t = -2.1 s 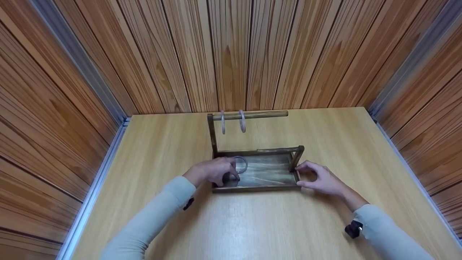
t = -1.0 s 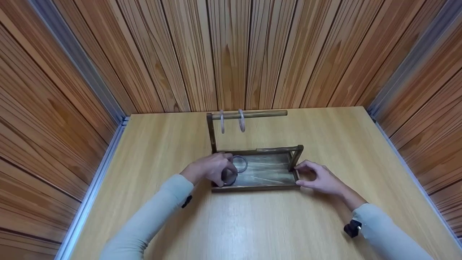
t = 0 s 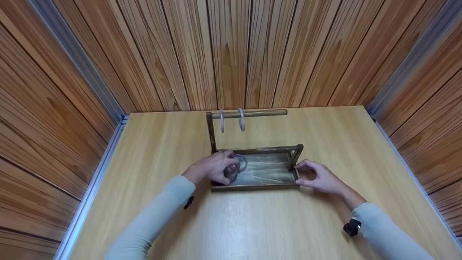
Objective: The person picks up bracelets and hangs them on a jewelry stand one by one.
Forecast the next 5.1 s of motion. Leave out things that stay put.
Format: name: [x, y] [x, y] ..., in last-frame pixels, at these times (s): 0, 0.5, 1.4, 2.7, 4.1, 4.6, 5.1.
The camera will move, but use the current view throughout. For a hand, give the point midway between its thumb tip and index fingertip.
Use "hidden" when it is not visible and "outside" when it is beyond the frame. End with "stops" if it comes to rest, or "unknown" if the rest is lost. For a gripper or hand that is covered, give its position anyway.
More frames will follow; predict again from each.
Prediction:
pale pink bangle bracelet: [230, 173] [230, 169] [232, 163] [239, 157] [249, 155] [254, 154] [258, 153]
left hand: [238, 174] [238, 172] [240, 167] [246, 159] [256, 157] [261, 156] [265, 155]

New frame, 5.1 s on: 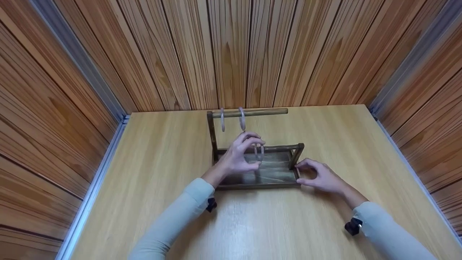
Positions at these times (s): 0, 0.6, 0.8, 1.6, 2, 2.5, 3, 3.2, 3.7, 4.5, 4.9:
pale pink bangle bracelet: [259, 152] [263, 151] [264, 150] [271, 148] [277, 147] [282, 145] [287, 146] [288, 145] [288, 146] [289, 149] [288, 150]
left hand: [265, 154] [270, 152] [270, 152] [276, 150] [281, 149] [286, 147] [291, 147] stops

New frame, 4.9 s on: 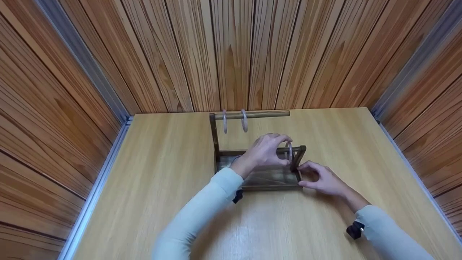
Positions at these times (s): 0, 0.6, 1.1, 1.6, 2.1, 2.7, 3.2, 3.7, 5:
left hand: [294, 152] [286, 151] [277, 152] [267, 156] [260, 163] [257, 164] [255, 167] [253, 171] [250, 177]

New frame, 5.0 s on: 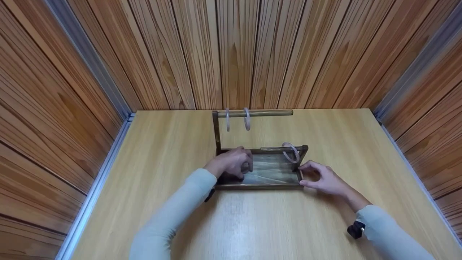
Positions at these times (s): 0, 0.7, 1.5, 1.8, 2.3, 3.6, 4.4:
left hand: [251, 176] [251, 174] [250, 174] [251, 174] [249, 169] [251, 163] [255, 162]

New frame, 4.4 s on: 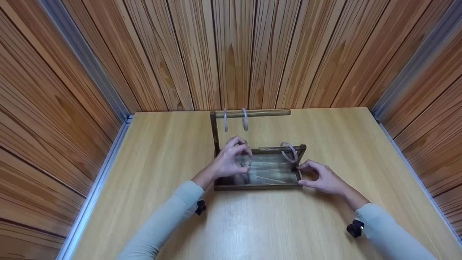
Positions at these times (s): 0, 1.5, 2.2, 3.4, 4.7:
pale pink bangle bracelet: [243, 160] [257, 156] [265, 153] [274, 150] [276, 153]
left hand: [254, 162] [266, 159] [273, 157] [281, 156] [283, 156]

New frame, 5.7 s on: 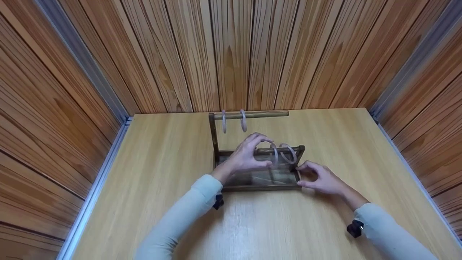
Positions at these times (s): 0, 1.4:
left hand: [275, 153] [243, 162]

